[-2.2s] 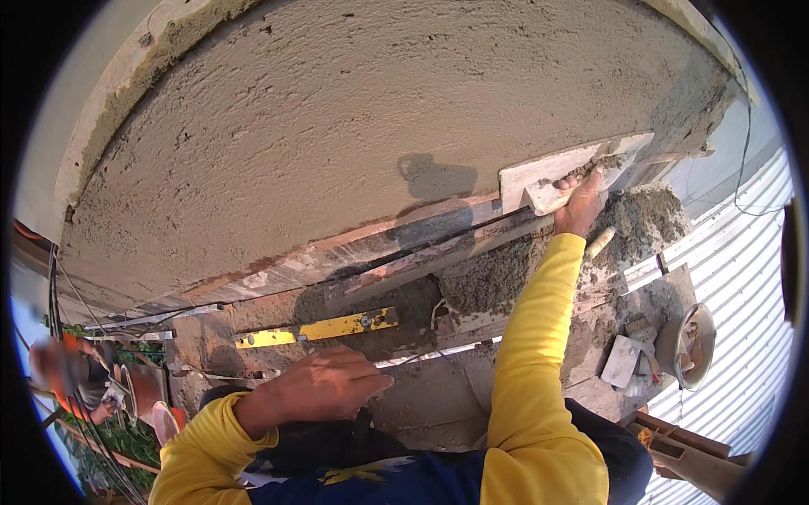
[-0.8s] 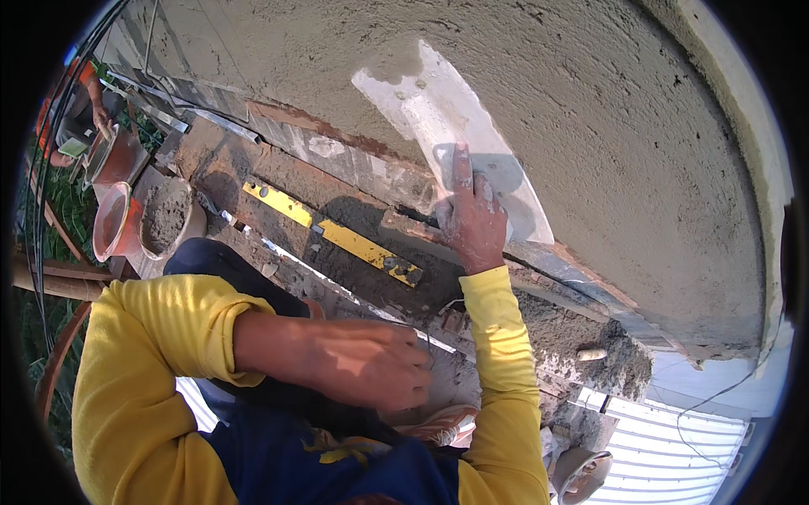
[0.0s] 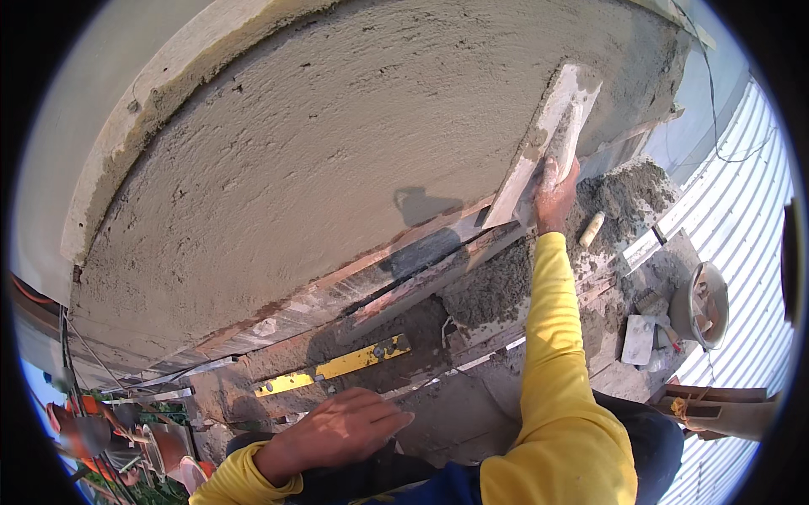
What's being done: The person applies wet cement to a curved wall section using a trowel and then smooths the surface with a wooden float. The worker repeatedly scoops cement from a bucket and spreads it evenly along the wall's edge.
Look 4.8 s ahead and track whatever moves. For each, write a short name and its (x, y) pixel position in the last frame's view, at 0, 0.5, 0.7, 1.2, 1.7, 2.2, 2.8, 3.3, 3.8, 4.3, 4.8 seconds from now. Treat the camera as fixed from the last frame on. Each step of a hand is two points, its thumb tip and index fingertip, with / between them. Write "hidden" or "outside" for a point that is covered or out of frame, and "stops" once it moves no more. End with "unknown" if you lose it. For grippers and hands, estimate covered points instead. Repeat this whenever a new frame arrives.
white rectangular plastering float: (546, 141) (479, 176) (387, 232) (474, 201) (360, 173) (316, 248) (531, 98) (525, 149) (388, 225) (599, 110) (546, 182)
left hand: (385, 436)/(409, 419) (375, 443)/(393, 428) (379, 447)/(401, 431) (373, 446)/(393, 431) (365, 458)/(383, 443) (383, 455)/(406, 437) (403, 425)/(427, 401) (415, 426)/(442, 395) (428, 418)/(451, 393) (417, 428)/(444, 392) (426, 418)/(446, 391)
right hand: (549, 160)/(565, 153) (483, 185)/(495, 179) (364, 253)/(393, 240) (485, 196)/(496, 197) (337, 222)/(384, 189) (353, 292)/(335, 251) (528, 126)/(558, 109) (519, 173)/(546, 161) (414, 249)/(392, 227) (600, 115)/(617, 114) (551, 186)/(558, 189)

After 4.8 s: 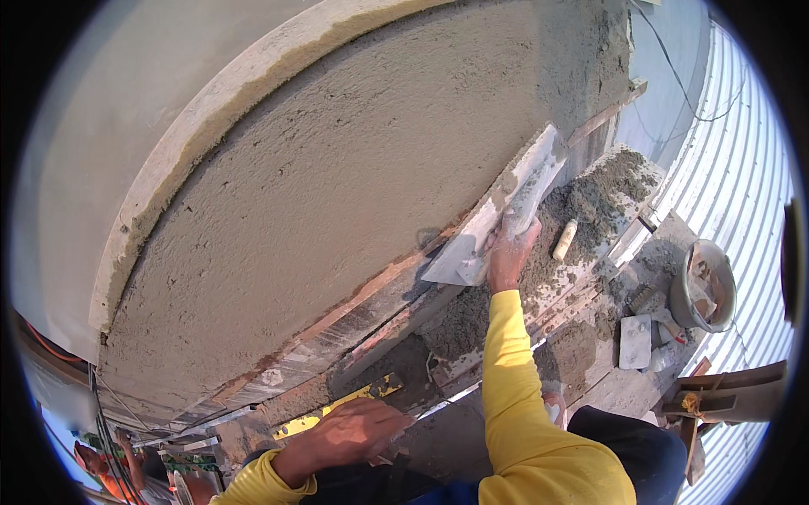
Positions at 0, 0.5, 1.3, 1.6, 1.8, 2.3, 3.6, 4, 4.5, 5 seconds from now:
white rectangular plastering float: (503, 208) (533, 152) (543, 164) (538, 152) (584, 128) (598, 127) (603, 111) (578, 118) (591, 109) (593, 102)
left hand: (395, 446)/(411, 422) (371, 341)/(376, 320) outside outside outside outside outside outside outside outside
right hand: (507, 211)/(519, 211) (548, 141)/(552, 147) (558, 161)/(556, 166) (554, 150)/(556, 158) (591, 125)/(591, 135) (611, 120)/(611, 129) (616, 100)/(621, 107) (585, 120)/(594, 123) (602, 102)/(608, 111) (604, 87)/(612, 94)

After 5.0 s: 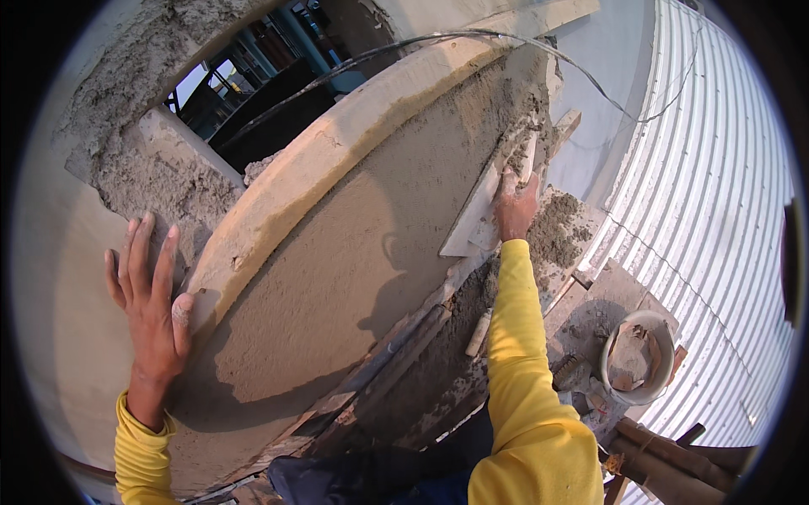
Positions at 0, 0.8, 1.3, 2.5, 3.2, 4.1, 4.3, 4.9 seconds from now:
white rectangular plastering float: (497, 189) (518, 141) (452, 217) (481, 173) (449, 194) (444, 207) (484, 192) (469, 188)
left hand: (184, 291)/(169, 231) (182, 288)/(166, 229) (180, 288)/(166, 229) (178, 288)/(162, 230) (177, 288)/(160, 227) (173, 292)/(155, 228) (179, 289)/(161, 225) (194, 316)/(183, 250)
right hand: (509, 170)/(523, 169) (526, 132)/(532, 142) (454, 227)/(477, 214) (486, 174)/(504, 176) (453, 203)/(486, 190) (451, 223)/(483, 205) (489, 196)/(512, 192) (475, 195)/(504, 182)

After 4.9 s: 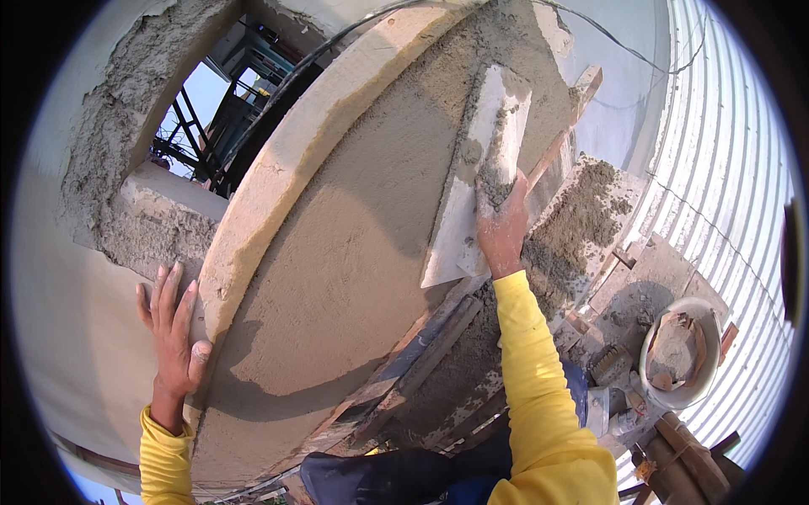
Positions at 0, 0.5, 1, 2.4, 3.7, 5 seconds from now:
white rectangular plastering float: (480, 170) (517, 119) (482, 159) (495, 130) (429, 167) (468, 94)
left hand: (204, 338)/(190, 280) (215, 339)/(189, 275) (215, 331)/(190, 269) (205, 329)/(186, 271) (207, 323)/(190, 265) (209, 322)/(196, 267)
right hand: (487, 178)/(521, 159) (528, 98)/(551, 104) (490, 165)/(526, 148) (501, 124)/(536, 110) (440, 163)/(463, 156) (482, 64)/(499, 70)

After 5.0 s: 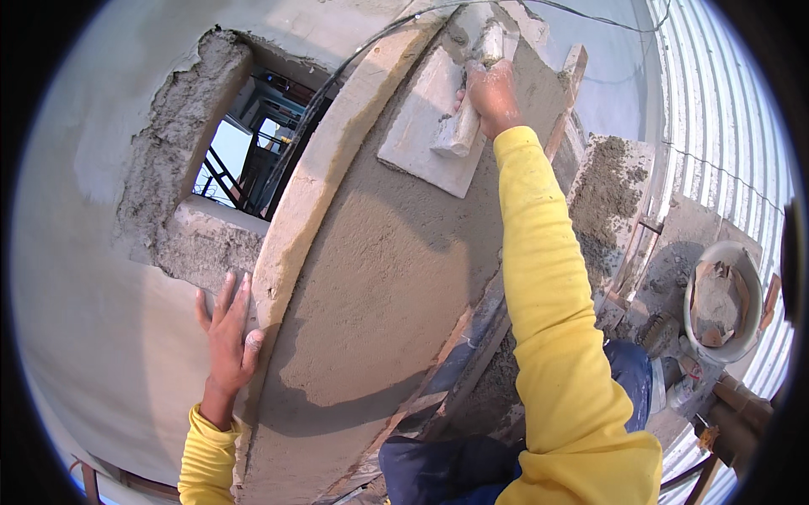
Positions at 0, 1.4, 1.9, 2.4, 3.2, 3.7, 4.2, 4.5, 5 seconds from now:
white rectangular plastering float: (453, 104) (465, 209) (446, 244) (505, 328) (483, 371) (430, 417) (421, 414) (463, 388) (493, 369)
long wooden screed board: (460, 387) (460, 387) (460, 387) (460, 387) (460, 387) (468, 398) (460, 405) (459, 413) (457, 415)
left hand: (258, 331)/(244, 285) (267, 335)/(249, 288) (267, 332)/(251, 286) (263, 326)/(248, 287) (356, 464)/(357, 457) (407, 461)/(426, 462) (409, 466)/(408, 458) (386, 482)/(380, 471) (364, 504)/(358, 491)
right hand: (456, 74)/(473, 76) (524, 173)/(530, 174) (524, 216)/(533, 211) (542, 297)/(569, 293) (545, 309)/(565, 294) (505, 366)/(509, 346) (505, 343)/(524, 325) (520, 320)/(542, 313) (545, 325)/(566, 305)

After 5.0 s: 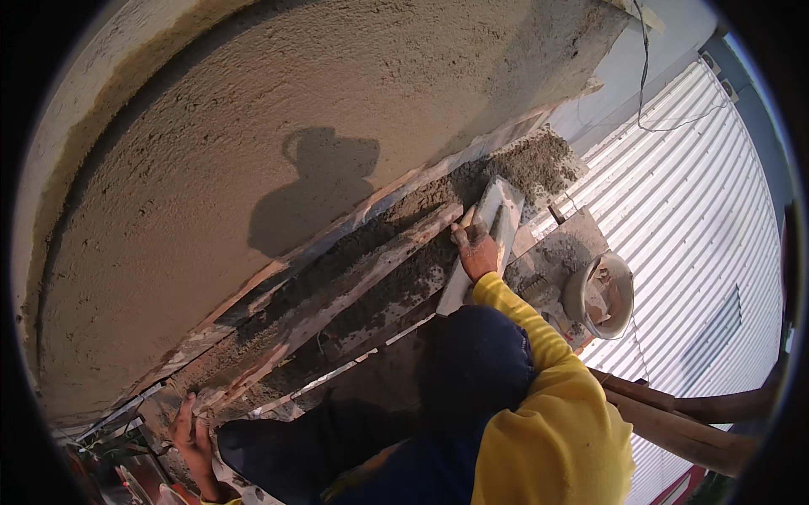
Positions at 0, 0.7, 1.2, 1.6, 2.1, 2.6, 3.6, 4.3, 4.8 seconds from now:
white rectangular plastering float: (487, 242) (550, 247) (564, 241) stops
long wooden screed board: (339, 297) (351, 285) (395, 278) (494, 233) (539, 138) (524, 124) (526, 109) (515, 123) (537, 105)
left hand: (196, 415)/(187, 394) (179, 404)/(163, 377) (197, 419)/(176, 394) (232, 364)/(221, 356) (378, 226)/(371, 230) (365, 212)/(366, 211) (400, 194)/(405, 193) (337, 242)/(348, 237) (390, 189)/(398, 188)
right hand: (462, 235)/(481, 230) (531, 248)/(547, 246) (427, 231)/(411, 242) (504, 181)/(484, 176) (579, 95)/(569, 97) (568, 87)/(569, 93) (589, 75)/(582, 82) (566, 73)/(574, 79) (590, 66)/(588, 73)

